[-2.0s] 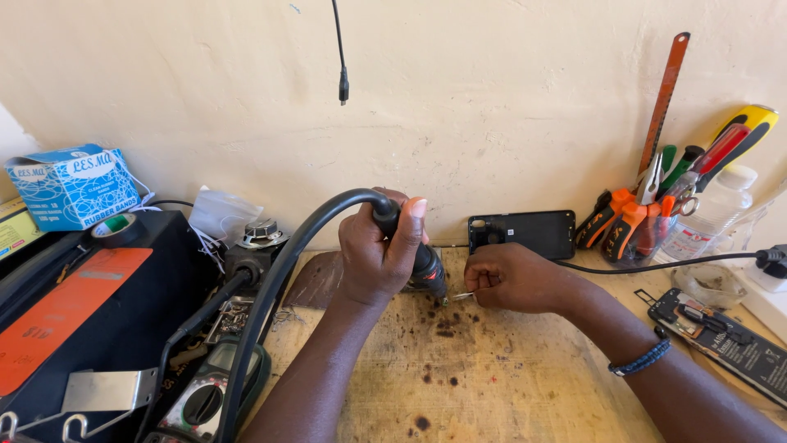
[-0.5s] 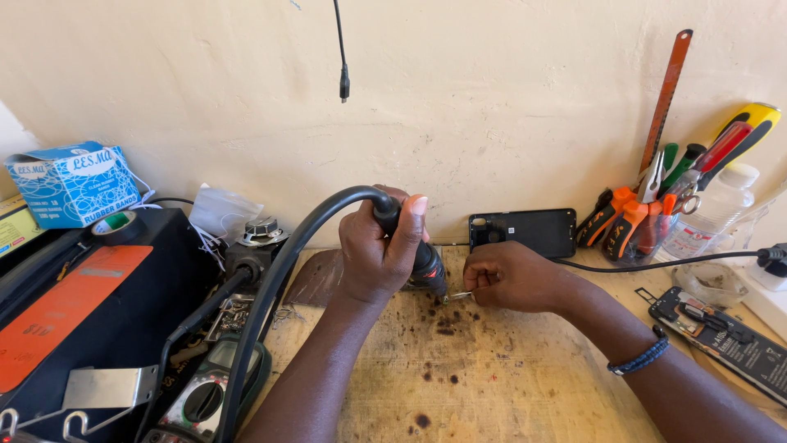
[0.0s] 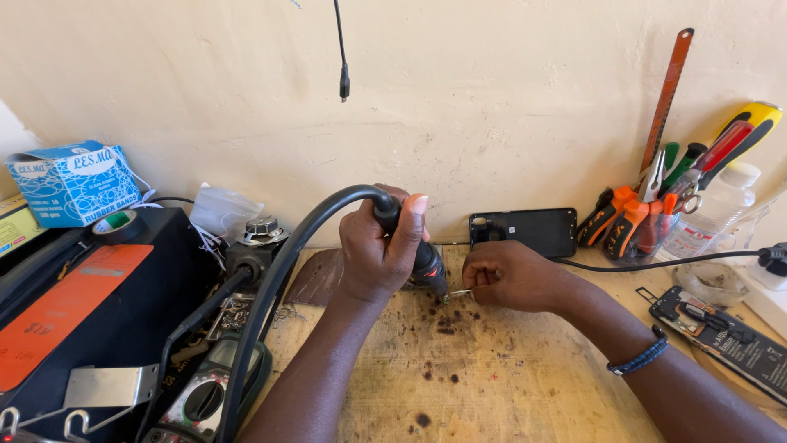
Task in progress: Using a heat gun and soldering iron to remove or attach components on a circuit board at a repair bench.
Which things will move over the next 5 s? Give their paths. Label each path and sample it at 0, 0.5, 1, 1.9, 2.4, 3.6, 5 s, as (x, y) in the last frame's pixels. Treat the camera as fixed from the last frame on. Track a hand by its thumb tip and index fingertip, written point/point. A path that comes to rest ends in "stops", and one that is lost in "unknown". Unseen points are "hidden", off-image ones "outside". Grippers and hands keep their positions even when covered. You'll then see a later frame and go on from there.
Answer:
metal tweezers: (467, 290) (467, 291) (468, 290) (470, 286) (477, 267) (476, 277) (469, 288)
right hand: (476, 289)/(462, 284) (475, 289)/(462, 287) (472, 291)/(461, 286) (475, 286)/(465, 284) (485, 273)/(474, 268) (488, 278)/(475, 276) (478, 285)/(467, 283)

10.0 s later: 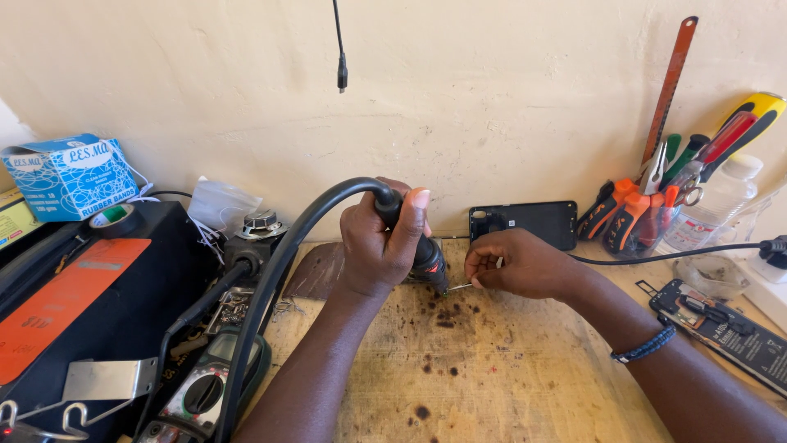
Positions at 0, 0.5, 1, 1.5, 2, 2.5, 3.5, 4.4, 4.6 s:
black hot air gun with hose: (421, 249) (416, 247) (388, 233) (349, 217) (389, 215) (397, 205) (58, 312) (53, 427) (58, 436)
metal tweezers: (469, 285) (469, 285) (481, 266) (462, 297) (423, 190) (407, 189) hidden hidden hidden
left hand: (418, 195)/(418, 210) (414, 194)/(416, 212) (367, 167)/(385, 197) (305, 149)/(331, 178) (362, 168)/(380, 184) (348, 163)/(382, 169) (395, 197)/(418, 208) (405, 200)/(426, 209) (405, 200)/(426, 211)
right hand: (470, 279)/(465, 278) (473, 278)/(467, 278) (486, 264)/(483, 262) (473, 289)/(464, 291) (387, 239)/(396, 205) (389, 220)/(396, 198) (24, 360)/(13, 372) outside outside

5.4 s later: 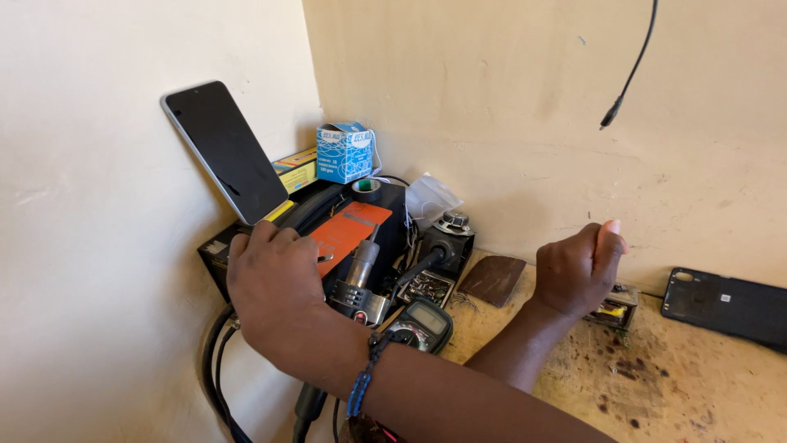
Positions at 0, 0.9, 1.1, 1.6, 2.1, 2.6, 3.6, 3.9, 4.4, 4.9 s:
metal tweezers: (322, 258) (696, 219) (719, 263) (711, 294) (705, 296) (706, 299) (704, 297) (704, 297) (696, 303) (685, 291)
small metal transformer with yellow core: (614, 309) (614, 309) (614, 309) (612, 299) (612, 299) (613, 300) (564, 247) (534, 252) (520, 257) (518, 253)
left hand: (614, 222)/(609, 258) (605, 219)/(602, 242) (619, 259)/(611, 253) (620, 333)/(612, 284) (620, 333)/(613, 283) (617, 329)/(613, 284) (563, 276)/(559, 236) (528, 268)/(529, 238) (498, 249)/(498, 233) (597, 259)/(587, 259)
right hand: (264, 285)/(263, 252) (638, 225)/(654, 245) (665, 271)/(669, 295) (661, 299)/(648, 306) (657, 296)/(645, 302) (658, 296)/(644, 299) (660, 296)/(646, 301) (657, 298)/(644, 301) (656, 304)/(638, 301) (664, 302)/(638, 286)

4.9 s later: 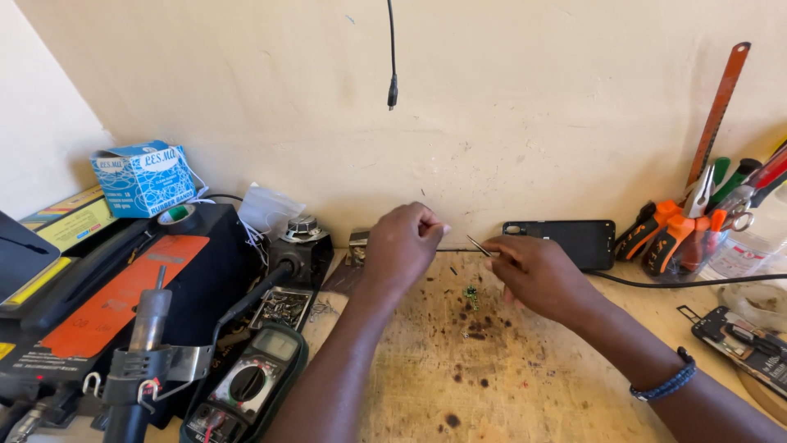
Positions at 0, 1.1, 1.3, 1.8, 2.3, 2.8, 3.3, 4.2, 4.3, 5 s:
metal tweezers: (489, 253) (526, 358) stops
black corded soldering iron: (248, 300) (248, 300) (248, 300) (248, 300) (248, 300) (248, 300) (244, 304) (220, 331) (222, 319) (595, 73)
left hand: (443, 232)/(435, 234) (457, 257)/(456, 258) (451, 252)/(450, 253) (434, 220)/(431, 218) (454, 231)/(455, 228) (461, 239)/(464, 239) (466, 240)/(461, 243) (464, 237)/(464, 242) (463, 237)/(462, 243) (428, 216)/(423, 227)
right hand: (499, 259)/(479, 249) (469, 336)/(467, 343) (476, 306)/(467, 309) (458, 325)/(449, 323) (499, 320)/(497, 319) (429, 254)/(429, 255) (261, 296)/(249, 292) (250, 304)/(221, 309) (254, 295)/(210, 292) (677, 40)/(596, 51)

